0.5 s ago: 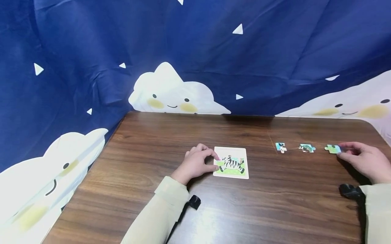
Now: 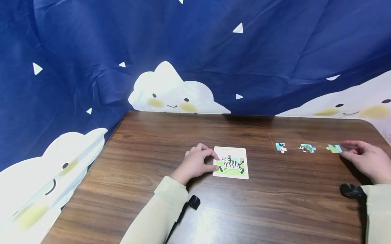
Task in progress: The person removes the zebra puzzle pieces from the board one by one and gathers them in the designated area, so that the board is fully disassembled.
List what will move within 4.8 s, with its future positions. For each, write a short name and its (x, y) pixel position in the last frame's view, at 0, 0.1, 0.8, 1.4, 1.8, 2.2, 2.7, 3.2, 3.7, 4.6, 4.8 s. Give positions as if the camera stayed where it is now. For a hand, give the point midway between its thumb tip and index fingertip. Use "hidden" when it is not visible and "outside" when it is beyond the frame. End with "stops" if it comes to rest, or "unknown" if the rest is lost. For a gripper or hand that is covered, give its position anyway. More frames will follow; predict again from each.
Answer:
right hand: (349, 148) (348, 148) (334, 149) (294, 150) (275, 154) (266, 155) (254, 156) (241, 159) (231, 161) stops

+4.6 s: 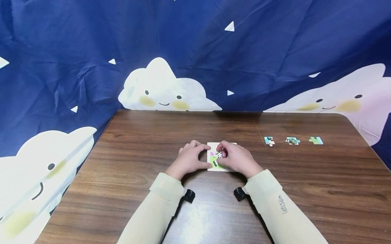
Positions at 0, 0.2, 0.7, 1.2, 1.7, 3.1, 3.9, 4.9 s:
pink and green puzzle piece: (215, 155) (215, 154) (215, 155) (222, 154) (223, 153) (237, 160) (266, 164) (271, 157)
right hand: (222, 156) (223, 156) (224, 154) (224, 155) (225, 153) (247, 159) (275, 164) (278, 159)

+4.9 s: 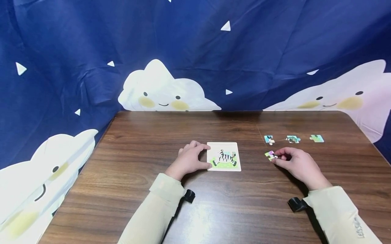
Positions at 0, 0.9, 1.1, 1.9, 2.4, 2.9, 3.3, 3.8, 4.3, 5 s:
right hand: (278, 158) (283, 159) (283, 159) (285, 159) (286, 159) (278, 152) (258, 155) (236, 157) (228, 156) (231, 158)

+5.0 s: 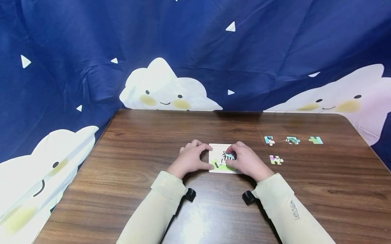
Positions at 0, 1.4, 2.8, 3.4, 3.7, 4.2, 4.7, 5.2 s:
zebra-striped puzzle piece: (225, 157) (224, 156) (250, 157) (268, 159) (276, 160) (284, 161) (294, 161) (299, 160)
right hand: (232, 157) (231, 157) (258, 158) (274, 160) (282, 161) (291, 161) (301, 161) (306, 160)

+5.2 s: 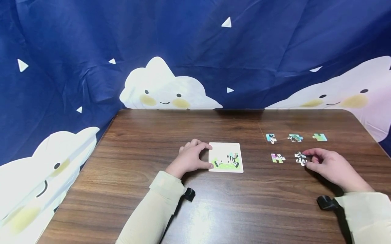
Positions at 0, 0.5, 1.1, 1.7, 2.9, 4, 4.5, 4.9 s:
right hand: (308, 159) (309, 158) (309, 153) (276, 154) (244, 157) (242, 157) stops

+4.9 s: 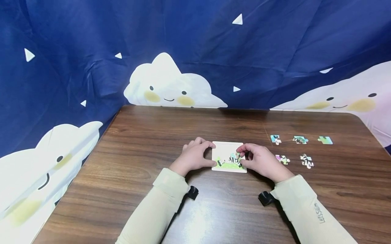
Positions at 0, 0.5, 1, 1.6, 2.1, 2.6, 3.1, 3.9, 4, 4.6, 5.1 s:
zebra tail puzzle piece: (236, 156) (235, 156) (234, 156) (248, 155) (267, 154) (287, 155) (310, 154) (330, 159) (332, 160) (334, 160) (331, 160)
right hand: (243, 156) (243, 156) (244, 156) (257, 156) (277, 155) (297, 154) (319, 153) (342, 158) (343, 158) (345, 158) (333, 152)

